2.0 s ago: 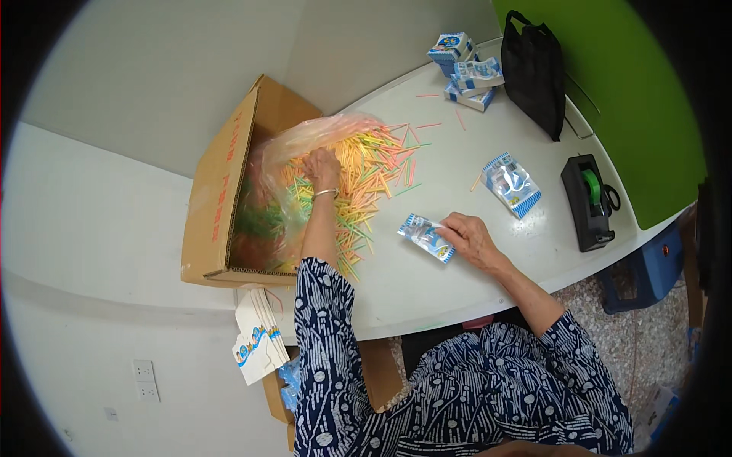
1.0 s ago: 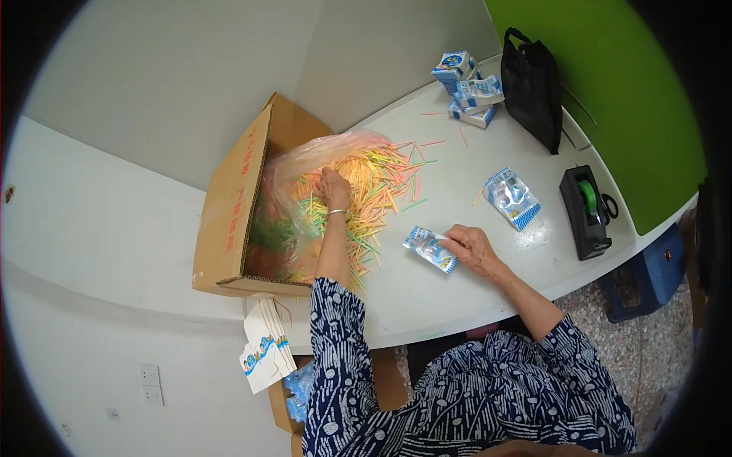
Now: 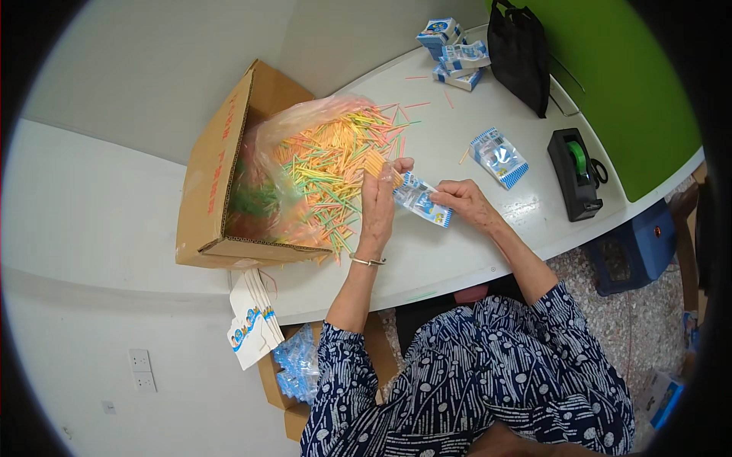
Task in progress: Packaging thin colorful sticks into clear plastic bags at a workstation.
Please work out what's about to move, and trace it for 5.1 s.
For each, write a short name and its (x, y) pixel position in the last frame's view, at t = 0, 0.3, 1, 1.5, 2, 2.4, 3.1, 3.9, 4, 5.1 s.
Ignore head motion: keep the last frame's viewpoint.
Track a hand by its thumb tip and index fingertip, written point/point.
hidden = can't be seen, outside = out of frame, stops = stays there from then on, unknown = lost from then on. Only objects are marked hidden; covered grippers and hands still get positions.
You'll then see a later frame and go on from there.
clear bag with blue striped ends: (423, 200) (423, 201) (421, 197) (421, 196) (417, 192) (420, 207) (422, 219) (410, 245) stops
clear bag with blue striped ends: (499, 158) (499, 158) (499, 158) (499, 158) (499, 158) (499, 158) (499, 158) (451, 181) (443, 189) (418, 201)
bunch of orange sticks: (382, 168) (385, 175) (411, 189) (418, 194) (422, 197) (424, 214) (423, 225) (410, 246) stops
left hand: (388, 165)/(406, 163) (395, 176)/(409, 171) (382, 177)/(391, 174) (386, 182)/(389, 176) (372, 173)/(360, 154) (414, 199)/(409, 181) (419, 211)/(412, 192) (421, 182)/(413, 169) (424, 183)/(420, 173) (349, 132)/(344, 135)
right hand: (433, 198)/(431, 203) (434, 197)/(429, 202) (435, 193)/(431, 199) (436, 194)/(432, 199) (434, 191)/(428, 194) (429, 209)/(421, 207) (431, 222)/(425, 214) (470, 172)/(472, 158) (462, 181)/(463, 167) (430, 199)/(442, 207)

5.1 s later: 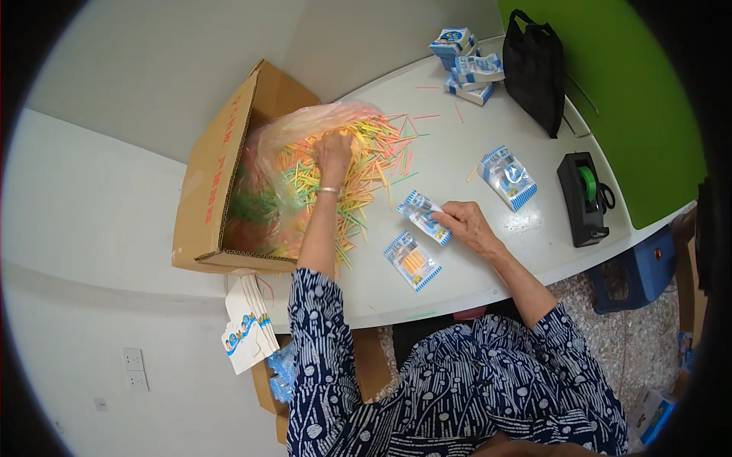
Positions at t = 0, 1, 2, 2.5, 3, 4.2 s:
clear bag with blue striped ends: (426, 217) (424, 218) (412, 226) (420, 229) (418, 232) (383, 201)
bunch of orange sticks: hidden (312, 152) (361, 187) (373, 193) (378, 202) (388, 205)
left hand: (358, 140)/(353, 143) (330, 147)/(324, 148) (364, 179)/(379, 183) (383, 193)/(398, 194) (386, 206)/(401, 201) (378, 202)/(369, 177)
right hand: (438, 216)/(449, 224) (435, 216)/(444, 225) (420, 227)/(423, 237) (428, 231)/(422, 237) (426, 229)/(424, 239) (397, 206)/(391, 205)

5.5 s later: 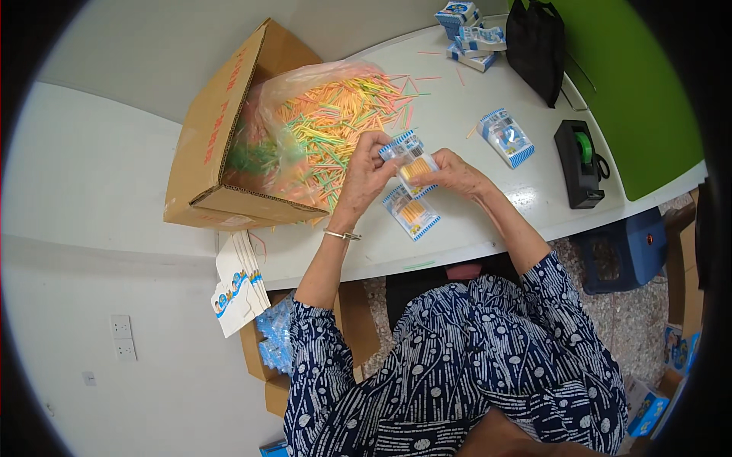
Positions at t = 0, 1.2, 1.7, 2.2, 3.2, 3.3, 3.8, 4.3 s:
clear bag with blue striped ends: (409, 163) (406, 213) stops
clear bag with blue striped ends: (506, 138) (445, 155) (434, 168) (431, 161) (292, 41) (288, 34) (301, 45) (358, 55)
bunch of orange sticks: (415, 170) (402, 214) stops
large cardboard box with red lettering: (236, 130) (236, 130) (236, 130) (236, 130) (245, 133) (247, 128) (251, 143) (240, 131)
left hand: (400, 162)/(389, 145) (436, 151)/(435, 145) (417, 161)/(420, 154) (399, 152)/(396, 145) (324, 209)/(290, 218) (325, 209)/(304, 211) (339, 241)/(316, 237) (350, 146)/(333, 129)
right hand: (411, 184)/(414, 183) (455, 163)/(457, 139) (440, 166)/(442, 169) (439, 163)/(451, 173) (296, 40)/(298, 42) (290, 38)/(292, 31) (307, 43)/(315, 42) (365, 58)/(366, 63)

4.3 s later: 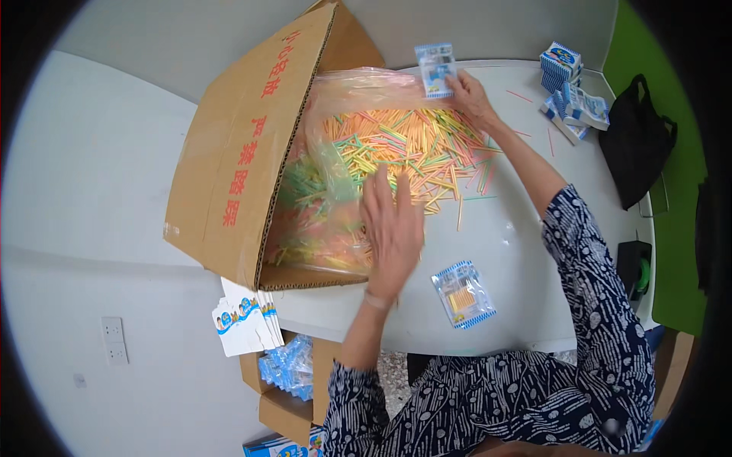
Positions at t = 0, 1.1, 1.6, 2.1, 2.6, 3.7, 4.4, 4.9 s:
clear bag with blue striped ends: (437, 71) (452, 81) (480, 116) (472, 166) (462, 172) (466, 196) (475, 214) (474, 215)
bunch of orange sticks: hidden hidden (387, 133) (417, 169) (418, 175) (415, 175) (437, 181) (446, 189)
left hand: (420, 204)/(405, 179) (414, 136)/(406, 130) (407, 133)/(402, 129) (413, 153)/(423, 159) (420, 160)/(424, 158) (405, 155)/(420, 160) (425, 158)/(441, 164) (447, 178)/(467, 176)
right hand: (443, 77)/(441, 82) (455, 89)/(450, 90) (482, 125)/(482, 132) (478, 179)/(470, 169) (469, 178)/(465, 170) (466, 191)/(463, 195) (476, 204)/(475, 217) (475, 206)/(466, 213)

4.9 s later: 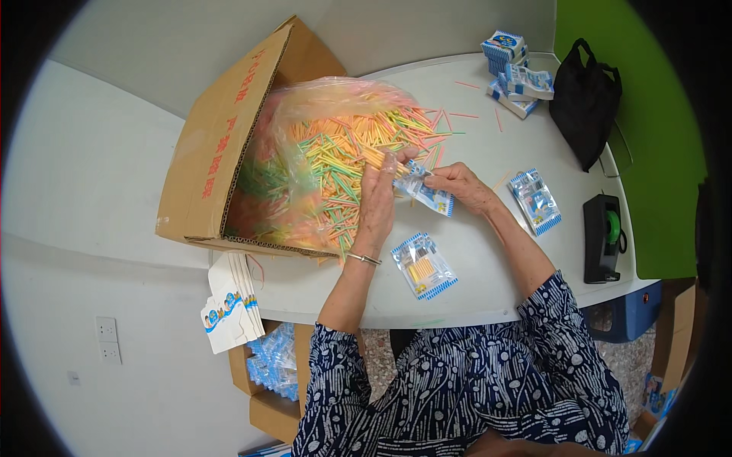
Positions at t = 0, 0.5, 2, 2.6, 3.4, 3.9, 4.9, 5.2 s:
clear bag with blue striped ends: (424, 189) (419, 194) (415, 266) (417, 273) stops
clear bag with blue striped ends: (534, 201) (534, 201) (534, 201) (528, 197) (513, 209) (506, 212) (452, 215) (457, 215)
bunch of orange sticks: (387, 161) (421, 198) (413, 276) stops
left hand: (390, 153)/(411, 153) (396, 164)/(409, 157) (413, 262)/(410, 237) (475, 205)/(471, 183) (498, 201)/(492, 185) (472, 205)/(468, 187) (366, 130)/(361, 131) (367, 128)/(358, 123)
right hand: (426, 182)/(421, 191) (422, 182)/(412, 191) (478, 210)/(484, 195) (541, 195)/(545, 191) (520, 198)/(525, 188) (509, 209)/(513, 198) (460, 206)/(466, 217) (462, 206)/(465, 217)

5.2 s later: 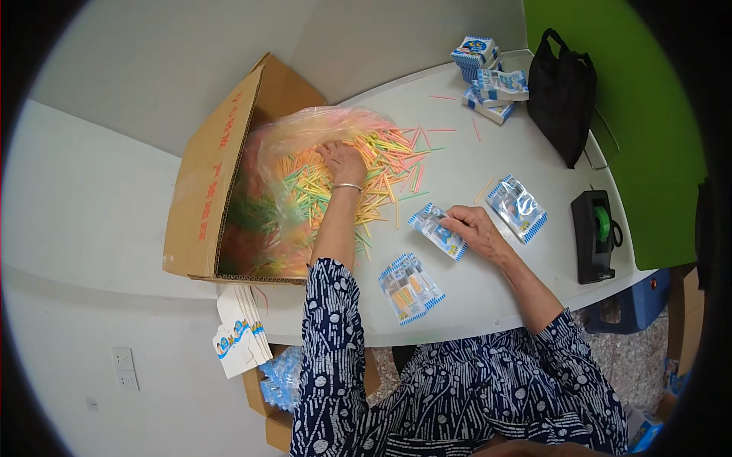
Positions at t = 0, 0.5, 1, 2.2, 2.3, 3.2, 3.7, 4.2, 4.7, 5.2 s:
clear bag with blue striped ends: (439, 231) (442, 230) (438, 224) (430, 168) (434, 181) (443, 225) (443, 225) (443, 225) (439, 225) (424, 241)
bunch of orange sticks: hidden hidden (318, 164) (366, 197) (348, 186) (351, 269) (366, 253) (383, 234) (386, 233) (366, 211)
left hand: (350, 154)/(342, 149) (349, 148)/(341, 147) (340, 163)/(335, 164) (372, 184)/(381, 190) (356, 179)/(363, 185) (352, 257)/(359, 255) (364, 238)/(371, 239) (360, 219)/(385, 214) (386, 221)/(393, 219) (365, 199)/(384, 192)
right hand: (444, 222)/(449, 232) (443, 221)/(447, 229) (444, 215)/(450, 227) (437, 161)/(440, 174) (443, 172)/(447, 186) (387, 235)/(401, 218) (405, 211)/(403, 209) (382, 220)/(394, 220) (456, 220)/(462, 211) (436, 234)/(432, 231)

